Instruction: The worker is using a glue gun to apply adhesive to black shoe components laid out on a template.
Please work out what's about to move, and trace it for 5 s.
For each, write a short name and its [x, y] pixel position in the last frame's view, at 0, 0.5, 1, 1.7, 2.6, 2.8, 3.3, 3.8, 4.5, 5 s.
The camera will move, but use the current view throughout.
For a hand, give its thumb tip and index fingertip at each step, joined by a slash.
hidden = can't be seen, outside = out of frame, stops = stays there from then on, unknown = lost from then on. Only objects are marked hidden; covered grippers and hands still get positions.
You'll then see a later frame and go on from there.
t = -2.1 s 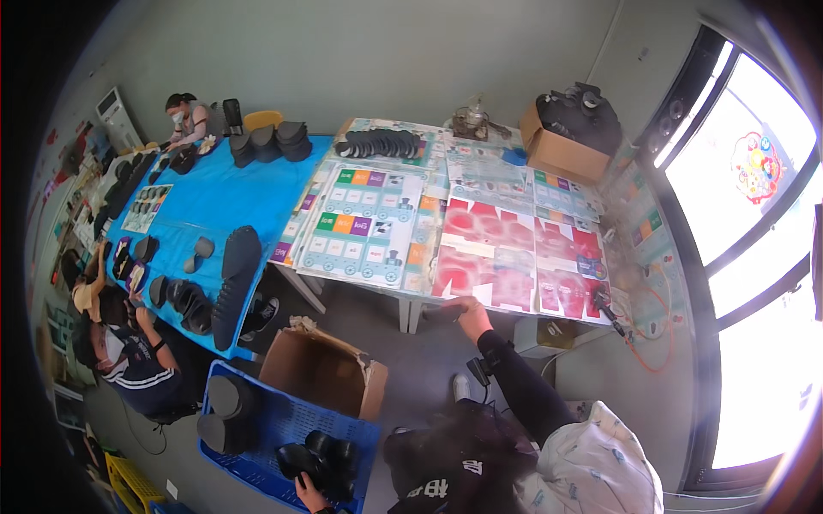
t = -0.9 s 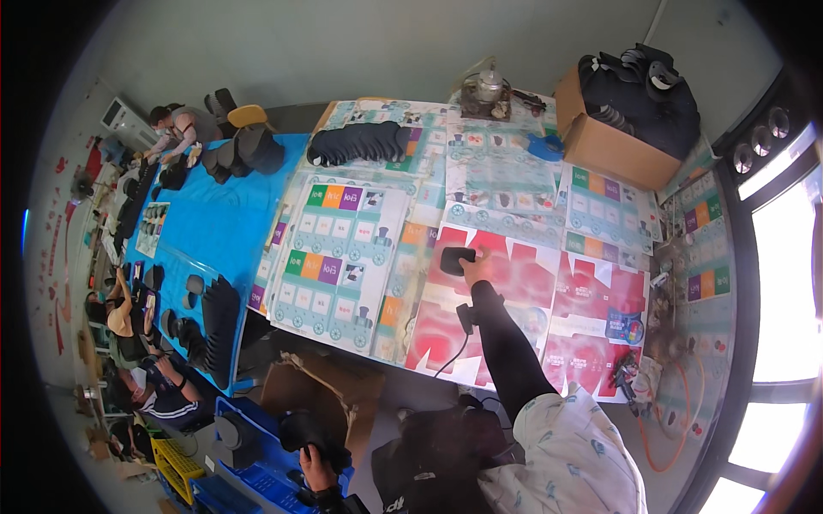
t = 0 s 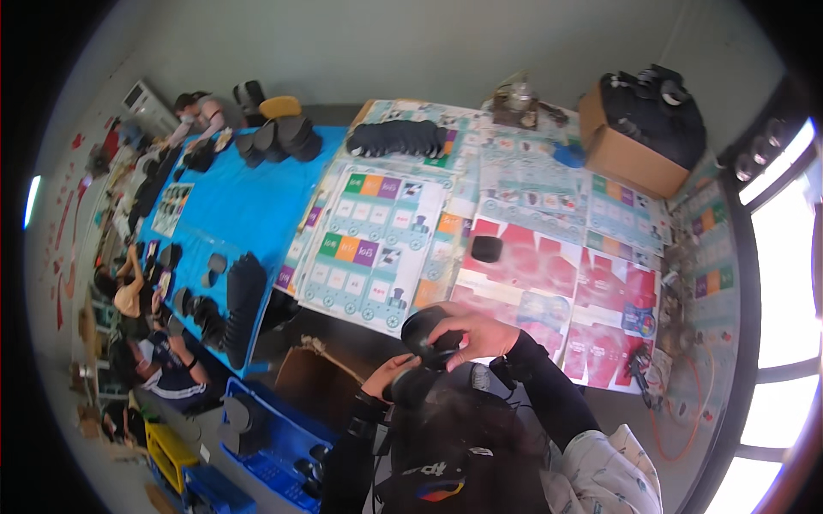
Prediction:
black curved toe cap: [427, 329] [493, 329] [523, 272] [522, 263] stops
black curved toe cap: hidden hidden hidden hidden hidden hidden [517, 293] [525, 295] [558, 270] [601, 283]
black curved toe cap: [414, 383] [436, 355] [481, 319] [439, 346] [449, 344] [463, 337] [487, 309] [508, 303] [502, 307] [498, 306]
left hand: [417, 359]/[427, 356] [445, 343]/[459, 344] [481, 306]/[495, 299] [444, 341]/[443, 323] [446, 336]/[449, 321] [461, 330]/[464, 317] [484, 300]/[497, 301] [499, 305]/[497, 293] [487, 306]/[488, 299] [482, 307]/[483, 298]
right hand: [451, 368]/[430, 335] [508, 346]/[494, 333] [532, 284]/[528, 272] [527, 255]/[529, 263] [569, 261]/[572, 273] [564, 259]/[568, 271] [512, 315]/[504, 295] [539, 292]/[536, 297] [562, 278]/[569, 281] [611, 281]/[615, 284]

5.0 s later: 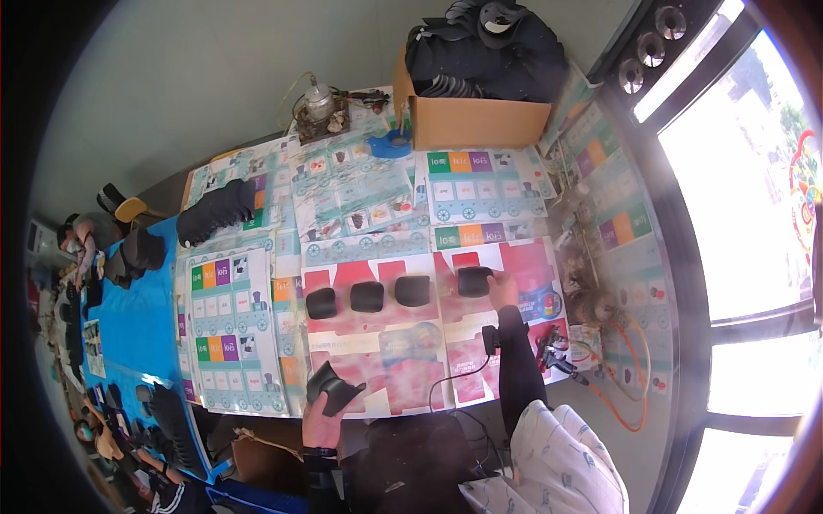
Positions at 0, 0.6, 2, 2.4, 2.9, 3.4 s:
black curved toe cap: [333, 388] [332, 383] [378, 341] stops
left hand: [322, 391]/[324, 376] [328, 382]/[327, 374] [375, 342]/[367, 337] [361, 342]/[347, 333] outside outside
right hand: [487, 273]/[494, 273] [356, 384]/[363, 370] [429, 338]/[432, 337] [423, 337]/[437, 330] [420, 353]/[417, 347] [380, 460]/[379, 455]

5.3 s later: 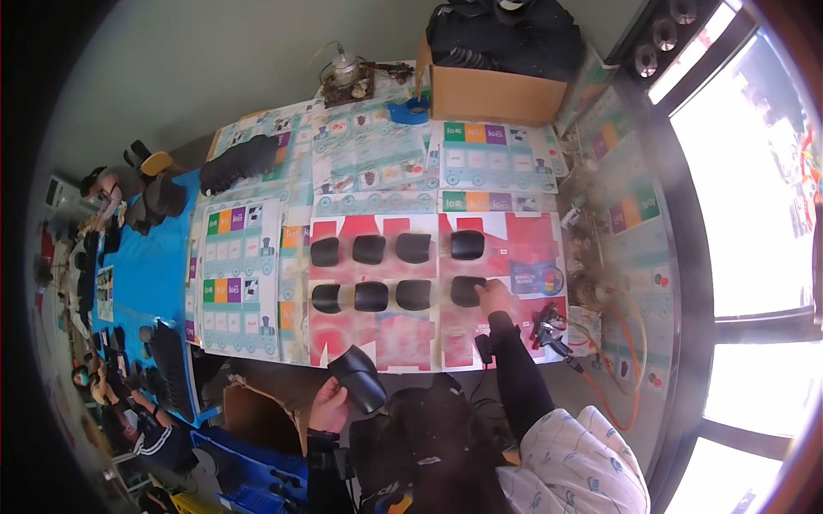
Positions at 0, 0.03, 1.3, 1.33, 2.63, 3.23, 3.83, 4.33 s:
black curved toe cap: [354, 373] [353, 373] [332, 338] [333, 338] [324, 344] stops
black curved toe cap: [366, 392] [366, 392] [376, 339] [377, 339] [369, 343] stops
black curved toe cap: hidden hidden hidden hidden hidden hidden [286, 480] [311, 461]
black curved toe cap: hidden hidden hidden hidden hidden hidden [291, 479] [317, 459]
left hand: [343, 385]/[346, 373] [344, 385]/[346, 373] [329, 345]/[322, 340] [330, 344]/[323, 340] [309, 481]/[311, 482] [292, 469]/[292, 471] [285, 476]/[290, 465] [299, 473]/[309, 461]
right hand: [474, 282]/[484, 282] [476, 281]/[486, 282] [382, 340]/[394, 340] [384, 339]/[396, 339] [339, 419]/[342, 416] [346, 418]/[351, 419] [295, 491]/[270, 476] [332, 470]/[319, 463]

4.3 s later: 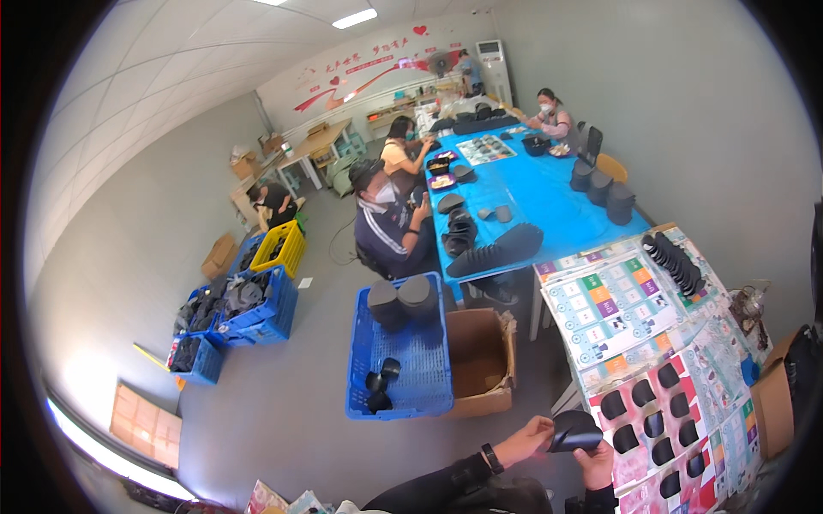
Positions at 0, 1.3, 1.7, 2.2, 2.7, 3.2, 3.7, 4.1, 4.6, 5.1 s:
black curved toe cap: [572, 430] [404, 384] [418, 399] [427, 394] [477, 412] [483, 418] [479, 417] [476, 421] [459, 413] [442, 398]
black curved toe cap: [579, 436] [406, 387] [420, 403] [430, 397] [484, 417] [490, 423] [486, 422] [483, 426] [463, 416] [446, 402]
left hand: [550, 421]/[556, 427] [393, 373]/[409, 373] [411, 387]/[422, 389] [419, 379]/[427, 380] [471, 414]/[482, 401] [471, 409]/[481, 415] [471, 419]/[486, 410] [469, 423]/[485, 413] [458, 411]/[471, 403] [438, 403]/[450, 399]
right hand: [572, 450]/[577, 439] [504, 488]/[603, 472] [377, 451]/[393, 429] [475, 457]/[486, 448] [486, 426]/[499, 424] [492, 426]/[495, 430] [487, 425]/[491, 425] [485, 432]/[490, 429] [476, 432]/[485, 430] [369, 439]/[355, 393]

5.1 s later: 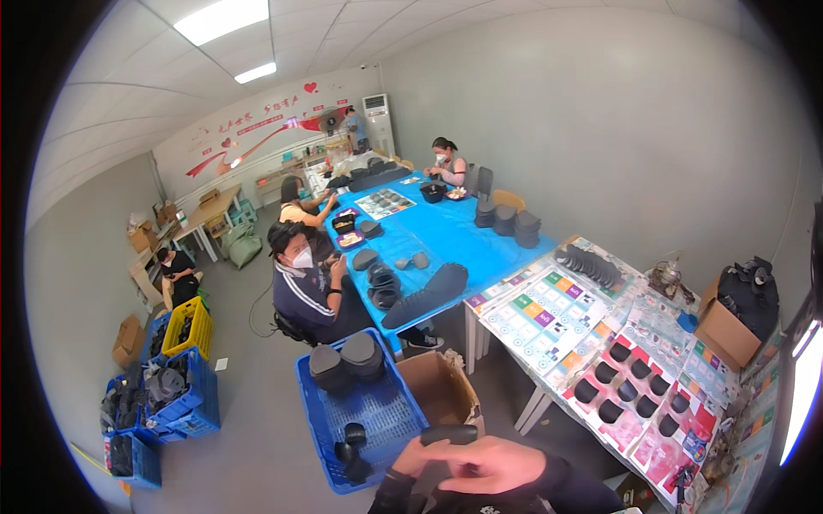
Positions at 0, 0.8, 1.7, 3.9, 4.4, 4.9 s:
black curved toe cap: [447, 436] [452, 456] [472, 464] [572, 426] [622, 433] [621, 433]
black curved toe cap: [453, 437] [458, 458] [476, 467] [657, 428] [662, 445] [662, 442]
left hand: [447, 441]/[454, 433] [451, 455]/[452, 446] [468, 482]/[464, 470] [577, 428]/[574, 428] [623, 429]/[613, 426] [619, 431]/[612, 428]
right hand: [451, 484]/[418, 445] [495, 494]/[496, 433] [530, 408]/[539, 465] [656, 441]/[656, 447] [650, 458]/[650, 461] [646, 457]/[646, 462]

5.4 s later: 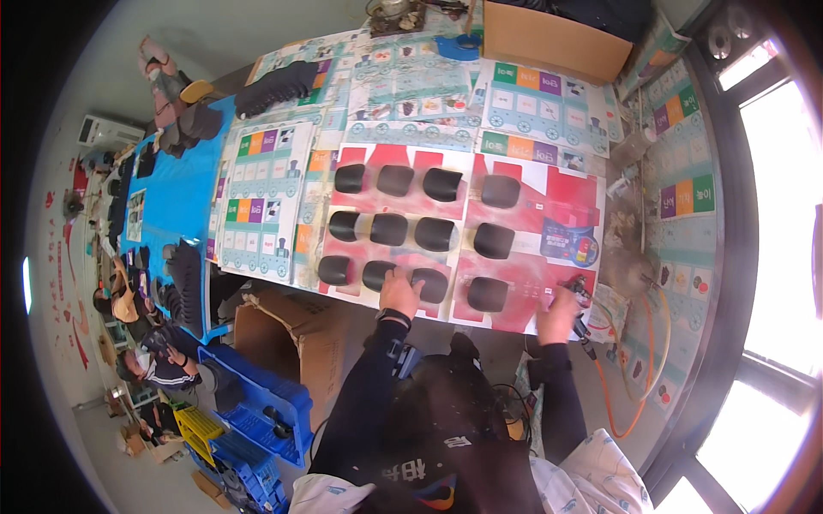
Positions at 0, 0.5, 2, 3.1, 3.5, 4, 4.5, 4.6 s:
glue spray gun with orange hose: [575, 298] [586, 295] [436, 313] [378, 318] [391, 314] [402, 340] [396, 350] [391, 336]
left hand: [420, 282]/[404, 271] [343, 369]/[339, 369] [286, 410]/[285, 407] [230, 484]/[203, 473] [231, 485]/[194, 473] [206, 472]/[216, 447] [260, 415]/[282, 408] [275, 432]/[304, 425]
right hand: [540, 299]/[556, 286] [585, 300]/[597, 284] [445, 322]/[445, 314] [389, 323]/[390, 311] [392, 316]/[395, 301] [414, 348]/[416, 337] [395, 352]/[398, 339] [399, 343]/[401, 330]

